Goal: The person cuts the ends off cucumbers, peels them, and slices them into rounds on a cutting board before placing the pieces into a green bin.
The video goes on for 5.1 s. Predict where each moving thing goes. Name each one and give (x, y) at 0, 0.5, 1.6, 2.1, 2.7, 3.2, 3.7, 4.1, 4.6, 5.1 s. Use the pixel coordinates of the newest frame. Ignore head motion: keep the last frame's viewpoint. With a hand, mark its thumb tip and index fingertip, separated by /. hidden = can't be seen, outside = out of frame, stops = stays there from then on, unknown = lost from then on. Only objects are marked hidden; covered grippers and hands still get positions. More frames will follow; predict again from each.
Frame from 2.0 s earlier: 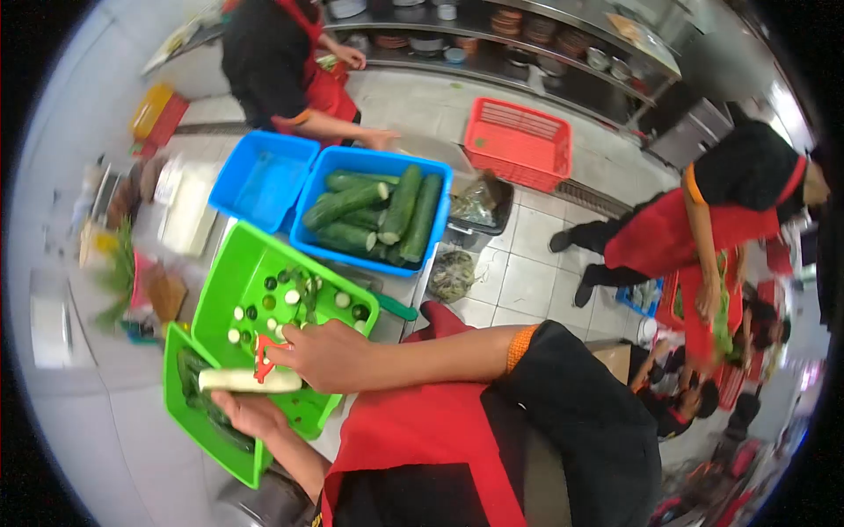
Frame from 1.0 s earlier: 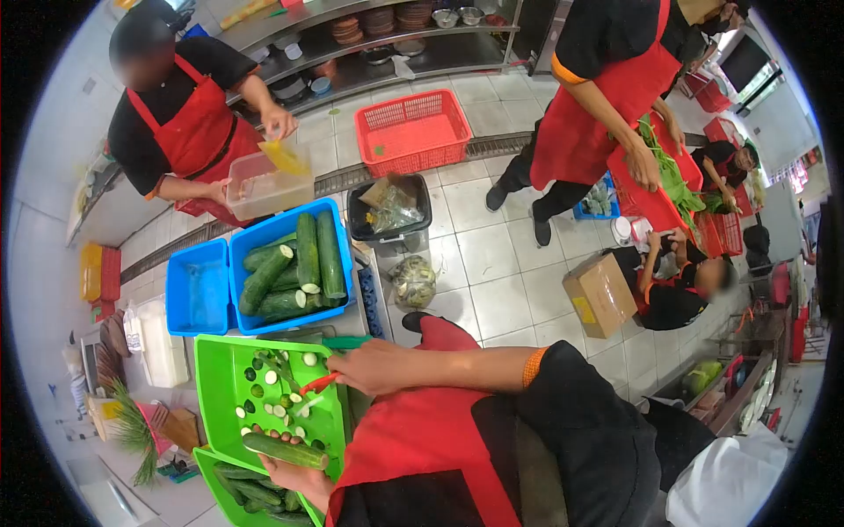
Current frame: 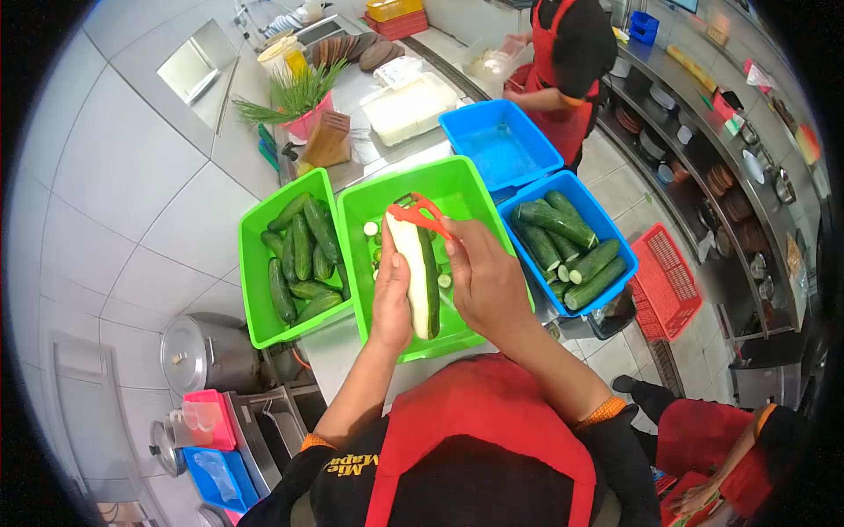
red vegetable peeler: (421, 215) (419, 211) (439, 263) (391, 270) (449, 237) (448, 245) (400, 232) (410, 283) (418, 220) (447, 237)
cucumber with pale exposed flesh: (414, 273) (406, 254) (340, 258) (355, 257) (392, 295) (383, 309) (388, 282) (333, 255) (387, 282) (386, 318)
left hand: (393, 246)/(388, 210) (395, 228)/(387, 198) (311, 239)/(340, 225) (337, 237)/(322, 217) (384, 263)/(391, 235) (370, 273)/(393, 263) (371, 249)/(372, 229) (297, 244)/(309, 229) (354, 248)/(380, 230) (369, 269)/(406, 259)
right hand: (451, 241)/(450, 223) (448, 239)/(445, 220) (461, 278)/(458, 261) (421, 293)/(419, 279) (469, 216)/(481, 231) (458, 230)/(471, 230) (421, 246)/(425, 242) (433, 289)/(433, 279) (439, 238)/(435, 217) (452, 215)/(472, 227)

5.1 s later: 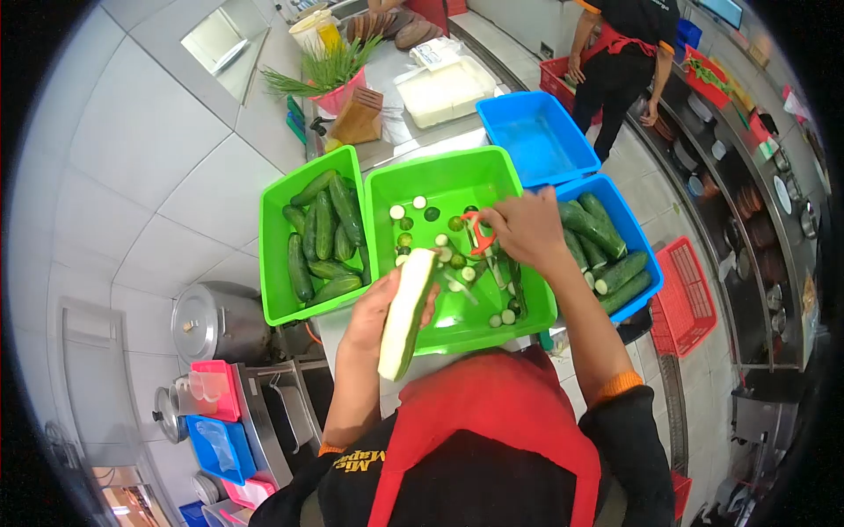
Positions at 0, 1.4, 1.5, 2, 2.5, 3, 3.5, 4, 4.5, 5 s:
red vegetable peeler: (477, 233) (412, 286) (427, 316) (442, 247) (415, 289) (453, 248) (470, 267) (490, 283) (568, 184) (559, 386)
cucumber with pale exposed flesh: (407, 314) (365, 259) (347, 255) (411, 276) (379, 249) (399, 275) (404, 321) (469, 265) (546, 128) (546, 128)
left hand: (394, 263)/(434, 254) (333, 233)/(346, 225) (313, 233)/(327, 225) (357, 240)/(394, 232) (331, 229)/(343, 218) (342, 237)/(376, 232) (383, 273)/(408, 284) (408, 282)/(411, 262) (364, 327)/(366, 318) (428, 298)/(435, 295)
right hand: (485, 211)/(504, 225) (438, 295)/(443, 285) (448, 320)/(451, 311) (463, 265)/(466, 256) (443, 302)/(442, 293) (474, 245)/(470, 233) (470, 245)/(495, 253) (447, 307)/(465, 273) (543, 190)/(555, 185) (556, 387)/(567, 379)

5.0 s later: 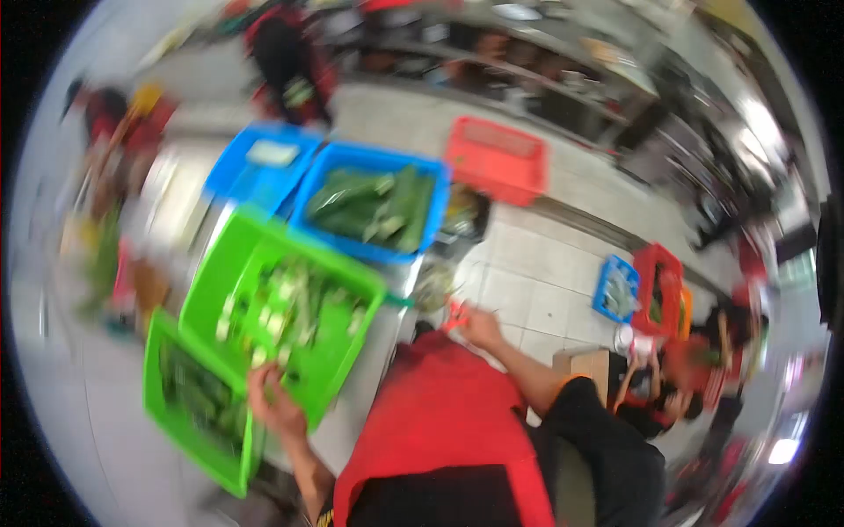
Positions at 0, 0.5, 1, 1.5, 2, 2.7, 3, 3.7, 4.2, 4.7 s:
red vegetable peeler: (456, 315) (519, 361) (573, 369) (793, 344) (498, 297) (504, 353) (505, 367) (507, 332) (507, 329) (506, 336)
left hand: (272, 369)/(274, 362) (355, 282)/(352, 275) (429, 246)/(424, 240) (391, 255)/(391, 246) (329, 322)/(329, 308) (365, 277)/(368, 264) (386, 265)/(390, 252) (329, 391)/(344, 365) (339, 521)/(362, 508) outside
right hand: (455, 318)/(457, 304) (518, 370)/(517, 374) (572, 373)/(572, 374) (783, 328)/(795, 334) (502, 300)/(501, 300) (506, 361)/(504, 362) (506, 375)/(505, 377) (507, 337)/(507, 341) (506, 332)/(506, 338) (505, 342)/(505, 346)

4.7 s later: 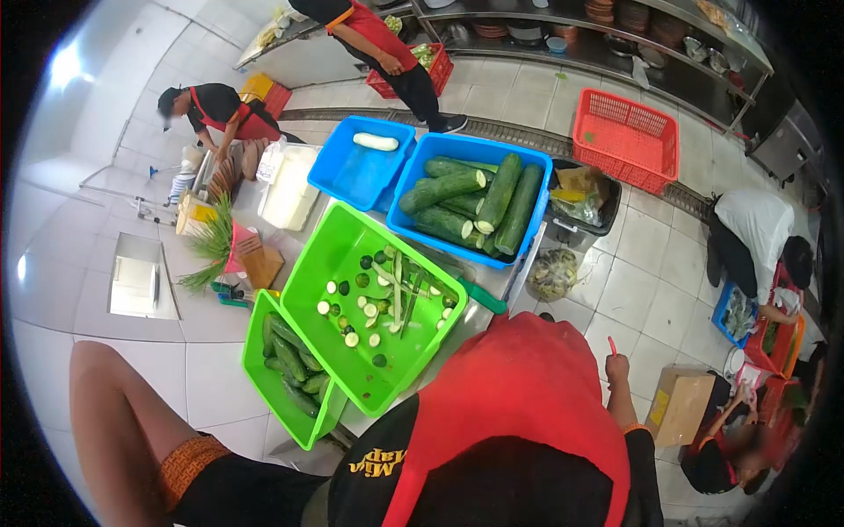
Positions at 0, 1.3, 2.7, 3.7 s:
red vegetable peeler: (613, 347) (606, 341) (434, 315) (288, 335)
dark green trimmed cucumber: (443, 190) (443, 190) (366, 366) (318, 364)
right hand: (610, 353)/(610, 356) (605, 346)/(604, 351) (446, 318)/(427, 292) (307, 341)/(302, 329)

